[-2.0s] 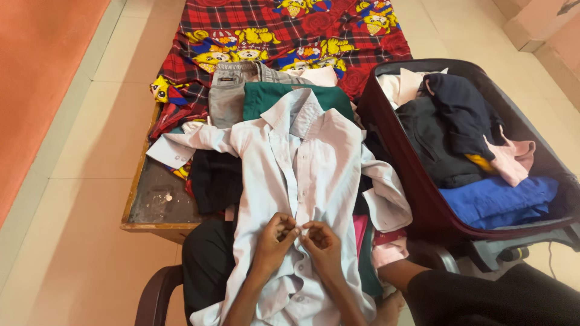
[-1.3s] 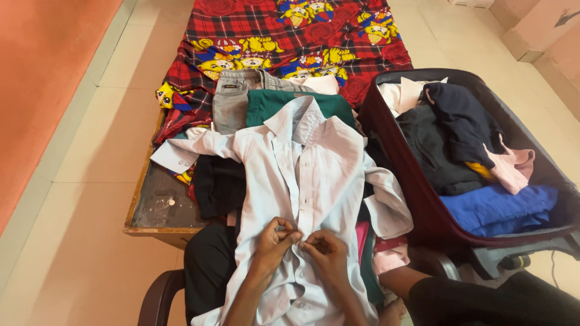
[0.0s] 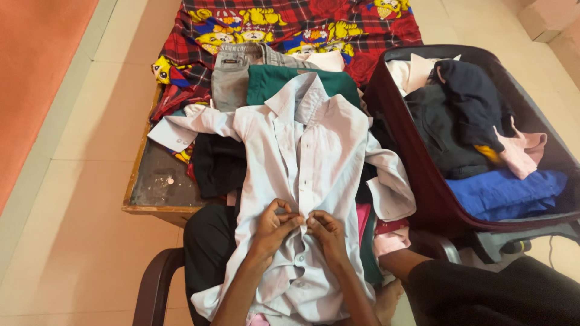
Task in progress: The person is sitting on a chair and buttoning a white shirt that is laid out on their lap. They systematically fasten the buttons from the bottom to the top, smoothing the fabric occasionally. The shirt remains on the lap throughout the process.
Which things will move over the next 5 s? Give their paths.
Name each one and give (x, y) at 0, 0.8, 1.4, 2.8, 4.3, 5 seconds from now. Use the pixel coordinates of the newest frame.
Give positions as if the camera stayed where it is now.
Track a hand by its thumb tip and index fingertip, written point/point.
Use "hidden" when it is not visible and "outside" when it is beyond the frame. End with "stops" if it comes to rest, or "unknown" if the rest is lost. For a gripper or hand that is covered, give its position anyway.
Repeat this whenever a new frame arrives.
left hand: (300, 219)/(291, 211) (264, 207)/(264, 199) (259, 218)/(248, 197) (292, 210)/(282, 208) (300, 215)/(299, 208) (301, 216)/(301, 206)
right hand: (312, 220)/(308, 218) (365, 221)/(372, 204) (356, 214)/(365, 181) (324, 212)/(323, 208) (309, 216)/(312, 210) (309, 216)/(311, 207)

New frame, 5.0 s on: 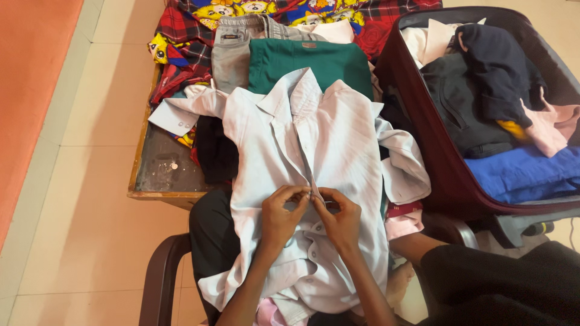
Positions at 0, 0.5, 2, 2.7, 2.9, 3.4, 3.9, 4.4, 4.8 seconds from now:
white button-up shirt: (311, 183) (311, 179) (309, 182) (307, 183) (305, 182) (307, 199) (307, 203) (300, 211) (295, 213)
left hand: (307, 198)/(307, 188) (310, 196)/(310, 189) (308, 195)/(305, 188) (296, 192)/(296, 184) (290, 187)/(287, 177) (306, 237)/(296, 217) (250, 203)/(245, 171) (289, 197)/(271, 192) (288, 201)/(277, 205)
right hand: (316, 198)/(317, 189) (317, 197)/(319, 186) (319, 198)/(320, 193) (313, 198)/(326, 202) (298, 223)/(315, 218) (310, 260)/(320, 253) (360, 210)/(354, 199) (322, 206)/(319, 192) (304, 205)/(314, 202)

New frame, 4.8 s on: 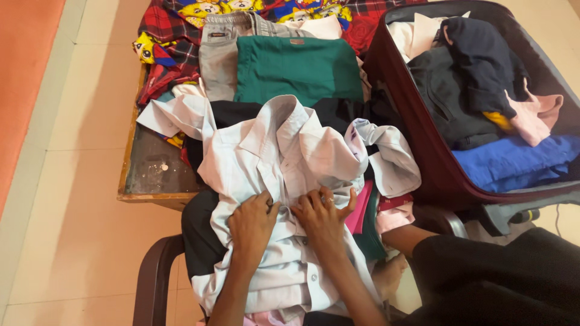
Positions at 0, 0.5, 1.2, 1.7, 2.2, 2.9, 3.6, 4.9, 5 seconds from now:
white button-up shirt: (286, 216) (296, 215) (296, 219) (298, 218) (295, 220) (294, 220) (295, 219) (289, 217) (289, 217)
left hand: (279, 203)/(268, 207) (297, 189)/(289, 190) (299, 199)/(298, 189) (294, 198)/(291, 192) (293, 197)/(291, 191) (293, 199)/(291, 192) (295, 200)/(295, 190) (275, 191)/(268, 182) (280, 188)/(265, 187)
right hand: (295, 207)/(305, 203) (313, 190)/(317, 187) (305, 200)/(301, 190) (311, 195)/(310, 187) (300, 197)/(303, 189) (300, 203)/(298, 192) (310, 205)/(302, 193) (301, 207)/(303, 202) (298, 208)/(301, 199)

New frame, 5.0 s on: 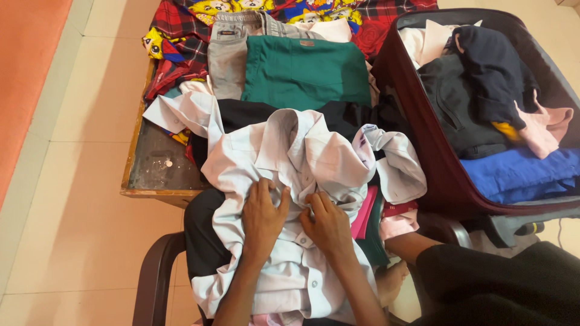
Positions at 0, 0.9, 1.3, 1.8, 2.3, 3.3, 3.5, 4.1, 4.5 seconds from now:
white button-up shirt: (295, 217) (307, 224) stops
left hand: (288, 187)/(273, 186) (297, 206)/(291, 199) (301, 200)/(296, 186) (304, 199)/(299, 193) (302, 198)/(300, 189) (303, 198)/(304, 190) stops
right hand: (305, 209)/(308, 200) (316, 196)/(320, 190) (324, 189)/(321, 180) (312, 198)/(313, 193) (314, 194)/(315, 192) (315, 193)/(317, 189) (315, 193)/(316, 188) (315, 191)/(315, 192) (312, 196)/(312, 187)

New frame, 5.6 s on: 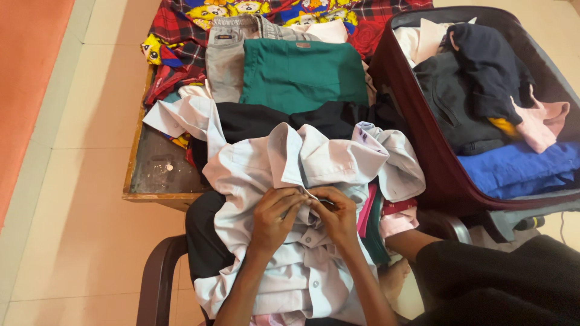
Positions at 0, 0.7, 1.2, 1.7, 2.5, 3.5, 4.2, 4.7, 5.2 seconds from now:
white button-up shirt: (304, 230) (303, 233) (304, 232) (304, 234) (301, 238) (301, 238) (304, 236) (305, 236) (311, 242)
left hand: (300, 202)/(302, 194) (302, 206)/(303, 200) (300, 199)/(303, 189) (310, 202)/(308, 196) (306, 203)/(304, 196) (305, 202)/(304, 194) (303, 207)/(304, 196) (306, 203)/(304, 193) (313, 220)/(316, 212)
right hand: (310, 201)/(308, 192) (310, 204)/(310, 192) (313, 207)/(313, 197) (319, 203)/(322, 200) (313, 203)/(317, 199) (312, 202)/(319, 204) (312, 205)/(311, 194) (313, 202)/(315, 200) (333, 186)/(320, 209)

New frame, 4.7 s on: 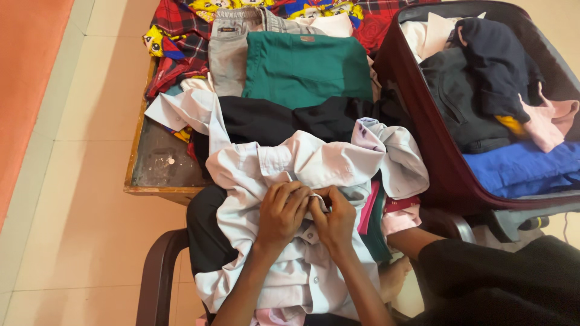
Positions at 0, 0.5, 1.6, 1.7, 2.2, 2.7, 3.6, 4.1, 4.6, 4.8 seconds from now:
white button-up shirt: (306, 231) (312, 237) (340, 80) (320, 69) (293, 79) (296, 91) (300, 107) stops
left hand: (308, 197)/(306, 187) (315, 215)/(318, 207) outside outside (258, 125)/(237, 108) (214, 137)/(202, 116) (302, 162)/(294, 162) (300, 160)/(299, 159) stops
right hand: (315, 197)/(317, 194) (335, 181)/(322, 204) outside (432, 29)/(450, 24) (350, 160)/(354, 141) (386, 161)/(382, 161) (315, 160)/(315, 154) (306, 164)/(311, 161) stops

